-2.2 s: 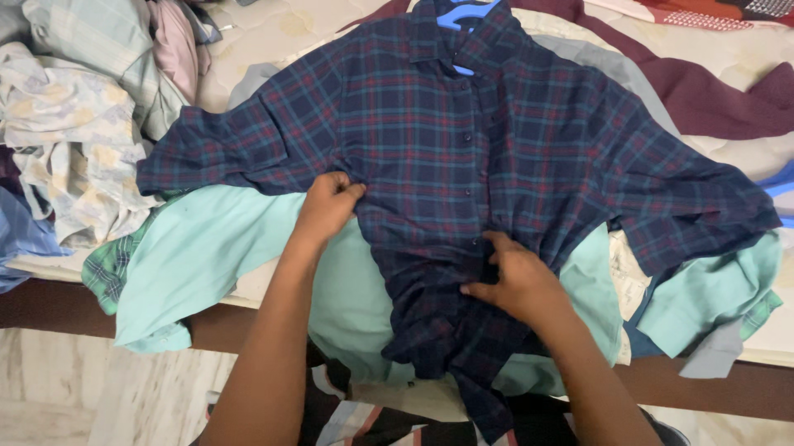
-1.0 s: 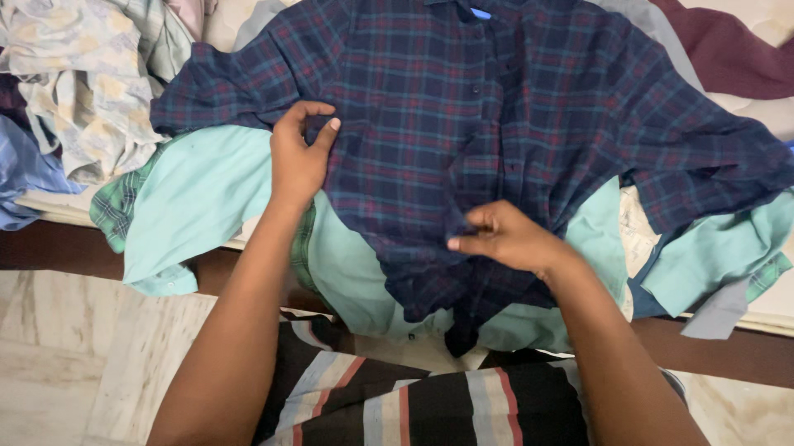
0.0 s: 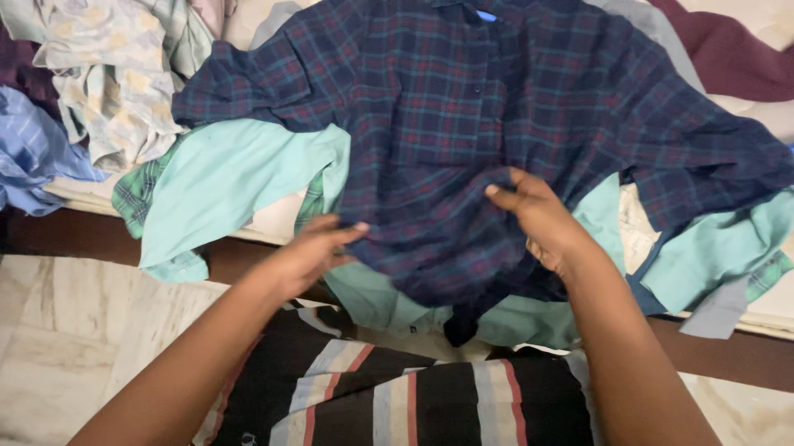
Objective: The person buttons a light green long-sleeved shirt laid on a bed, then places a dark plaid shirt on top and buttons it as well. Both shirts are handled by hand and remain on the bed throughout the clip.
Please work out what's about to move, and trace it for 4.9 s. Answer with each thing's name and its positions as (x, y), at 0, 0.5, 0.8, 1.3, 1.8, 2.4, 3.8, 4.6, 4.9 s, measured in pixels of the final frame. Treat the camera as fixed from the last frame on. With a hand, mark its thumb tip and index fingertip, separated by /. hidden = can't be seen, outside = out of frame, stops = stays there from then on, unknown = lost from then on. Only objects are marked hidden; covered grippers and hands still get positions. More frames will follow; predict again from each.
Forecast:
dark plaid shirt on a blue hanger: (478, 124) (462, 130) (461, 132) (469, 135) (474, 138) (470, 139) (461, 143) (463, 151) (462, 150)
left hand: (362, 226)/(346, 219) (302, 251)/(303, 201) (407, 194)/(400, 168) (459, 173)/(462, 134) (481, 170)/(469, 140) (449, 156)/(444, 138) (456, 122)/(458, 130) (450, 122)/(451, 127) (453, 123)/(451, 127)
right hand: (490, 192)/(503, 173) (453, 319)/(407, 272) (445, 279)/(437, 280) (510, 178)/(520, 196) (498, 176)/(505, 163) (496, 178)/(515, 158) (497, 293)/(494, 235) (588, 345)/(596, 326) (657, 354)/(628, 327)

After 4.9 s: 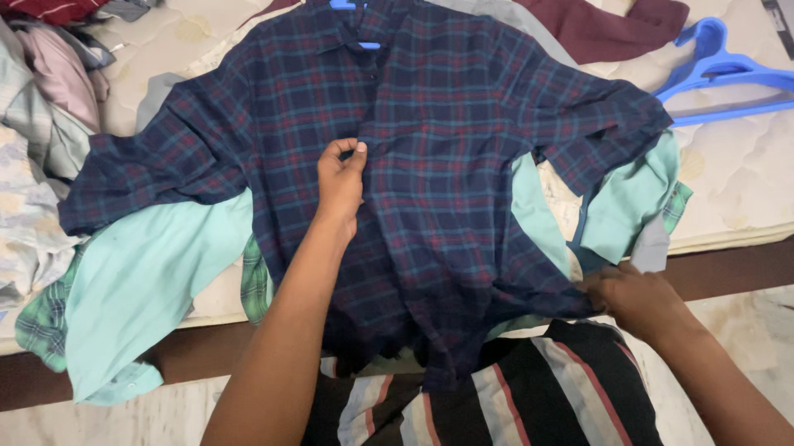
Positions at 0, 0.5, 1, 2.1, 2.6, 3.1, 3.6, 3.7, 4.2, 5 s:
left hand: (364, 145)/(365, 148) (410, 186)/(398, 191) (406, 184)/(401, 191) (380, 167)/(375, 170) (381, 178)/(398, 153) (389, 159)/(394, 141) (366, 145)/(363, 122) (350, 140)/(346, 118) (218, 162)/(176, 171) (204, 155)/(199, 161)
right hand: (608, 302)/(578, 285) (508, 265)/(513, 263) (594, 225)/(593, 225) (411, 169)/(412, 150) (397, 181)/(416, 123) (433, 157)/(433, 133) (403, 176)/(430, 152) (408, 170)/(428, 147) (419, 161)/(427, 137) (419, 152)/(425, 156)

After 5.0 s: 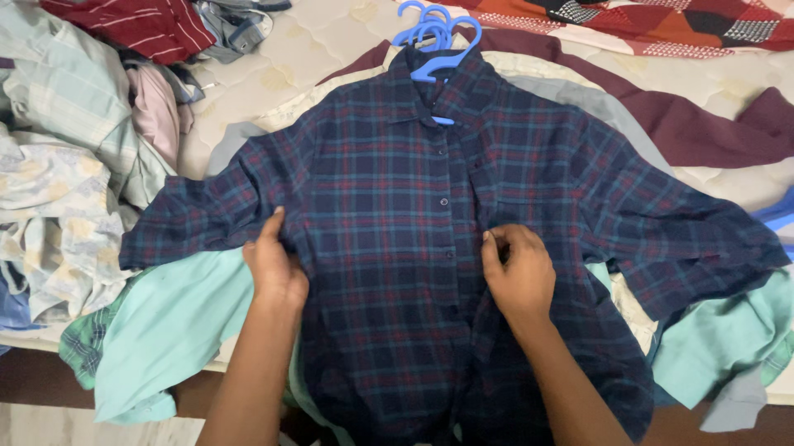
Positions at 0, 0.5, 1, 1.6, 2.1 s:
dark plaid shirt on a blue hanger: (450, 243) (433, 268) (432, 277) stops
left hand: (279, 209)/(273, 208) (228, 243)/(217, 249) (292, 218)/(265, 207) (416, 246)/(415, 233) (418, 264)/(416, 263)
right hand: (488, 236)/(493, 239) (472, 262)/(489, 270) (472, 272)/(489, 286) (444, 254)/(451, 234) (451, 252)/(460, 237)

